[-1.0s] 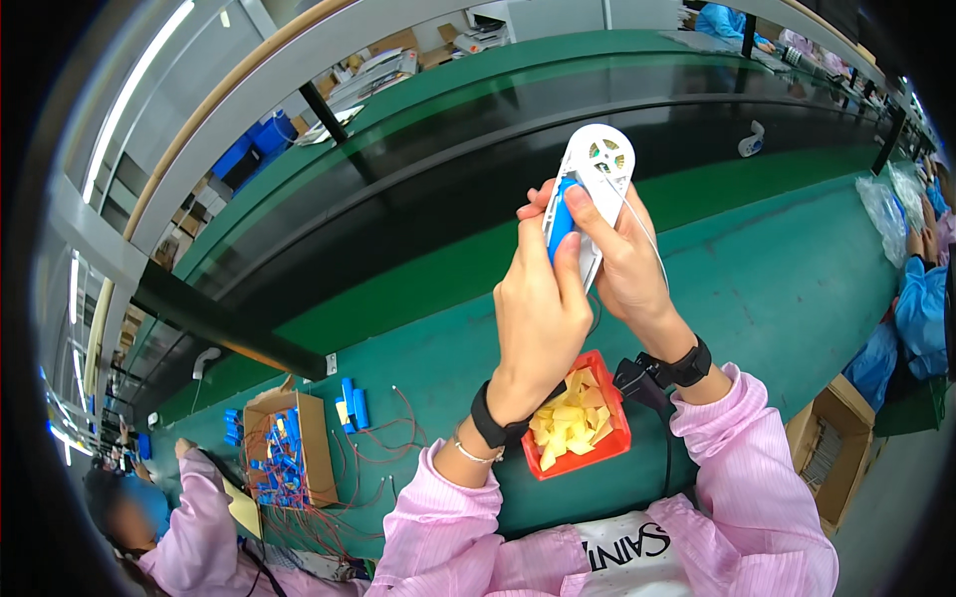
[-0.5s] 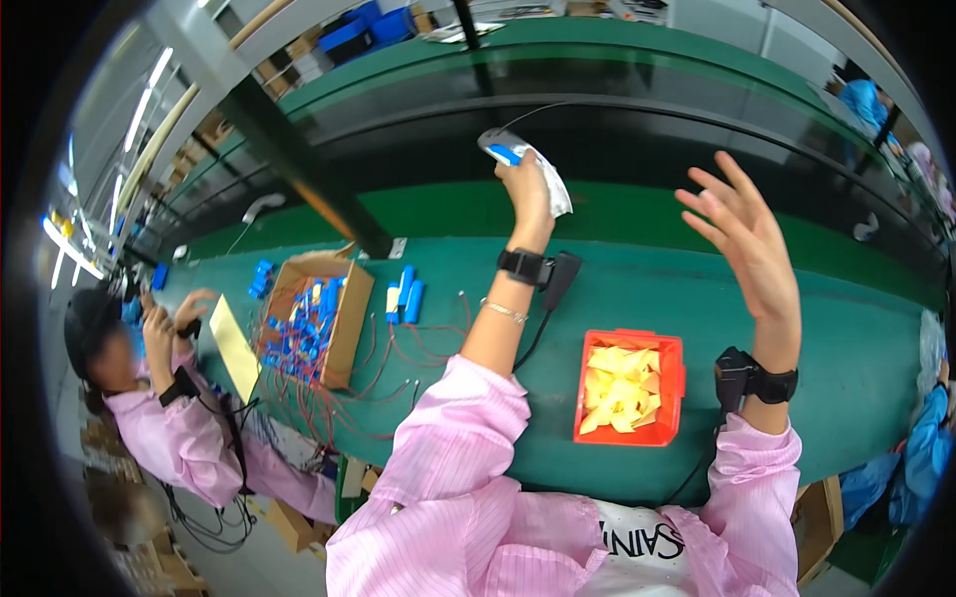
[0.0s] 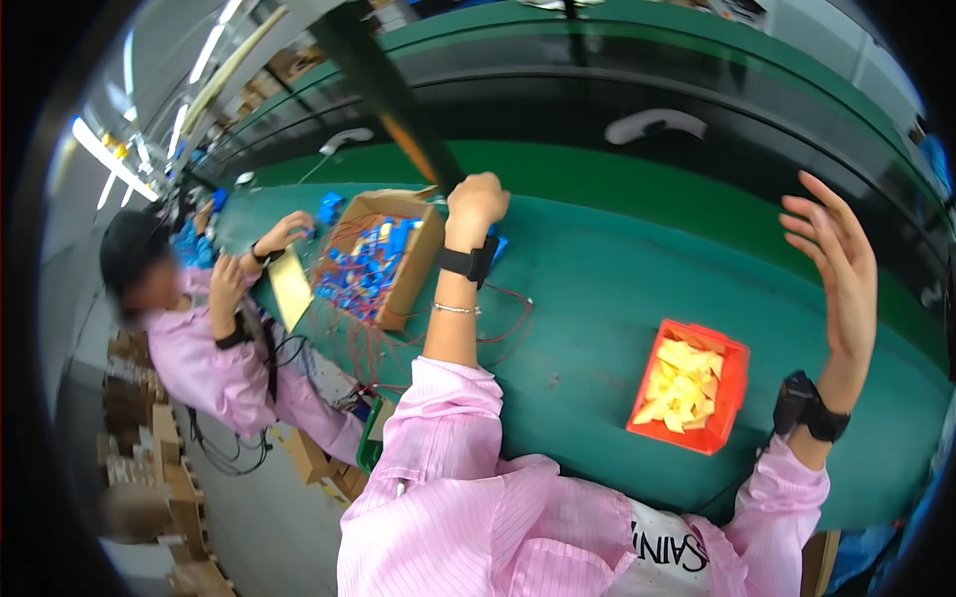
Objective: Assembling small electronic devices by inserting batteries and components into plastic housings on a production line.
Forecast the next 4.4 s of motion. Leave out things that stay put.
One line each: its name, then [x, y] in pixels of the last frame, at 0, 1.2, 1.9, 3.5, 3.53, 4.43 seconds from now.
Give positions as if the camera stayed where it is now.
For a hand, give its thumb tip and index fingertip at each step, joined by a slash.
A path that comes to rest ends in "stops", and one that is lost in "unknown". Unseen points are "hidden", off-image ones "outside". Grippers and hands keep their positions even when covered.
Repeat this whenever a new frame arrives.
white plastic housing: [347, 137] [347, 137] [347, 137] [347, 137] [347, 137] [503, 86]
blue cylindrical battery with wires: hidden [802, 202] [791, 221] [898, 205] [897, 206] [902, 212]
left hand: [511, 197]/[496, 198] [803, 216]/[802, 181] [788, 201]/[786, 191] [736, 364]/[731, 337] [735, 364]/[732, 338] [501, 96]/[493, 92]
right hand: [819, 214]/[803, 180] [813, 212]/[798, 183] [794, 230]/[795, 194] [896, 234]/[878, 196] [894, 233]/[877, 196] [895, 241]/[879, 203]

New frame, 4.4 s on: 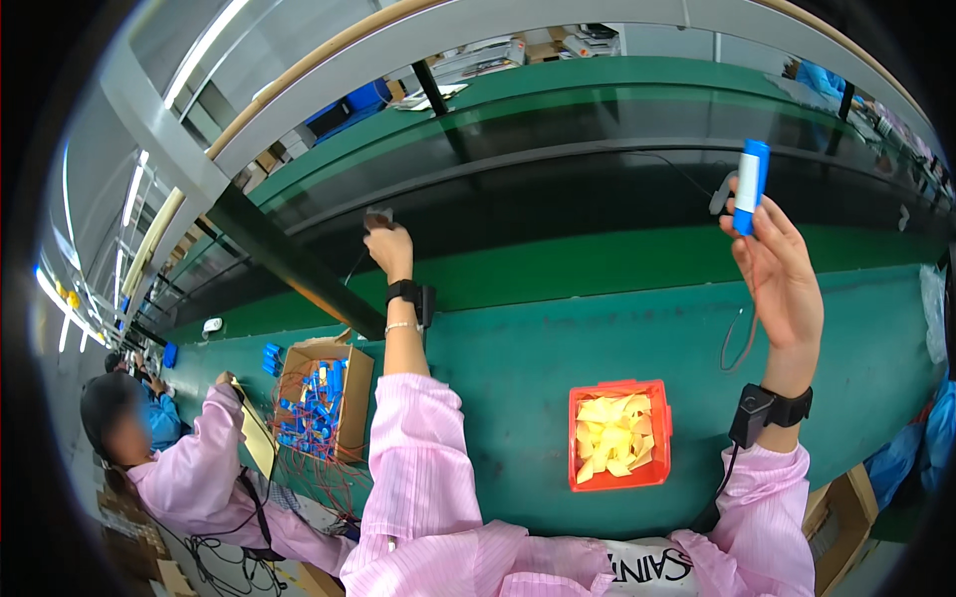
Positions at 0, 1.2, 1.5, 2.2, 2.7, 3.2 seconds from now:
white plastic housing: [379, 221] [589, 234] [594, 245] [583, 251] [595, 246] [602, 246]
blue cylindrical battery with wires: [750, 187] [601, 257] [602, 272] [591, 283] [605, 271] [607, 268]
left hand: [388, 222]/[380, 220] [525, 181]/[547, 183] [525, 186]/[552, 189] [510, 198]/[552, 197] [501, 204]/[543, 195] [528, 197]/[564, 195]
right hand: [761, 214]/[735, 184] [619, 295]/[618, 254] [625, 304]/[625, 265] [617, 316]/[617, 285] [623, 300]/[625, 262] [627, 301]/[625, 260]

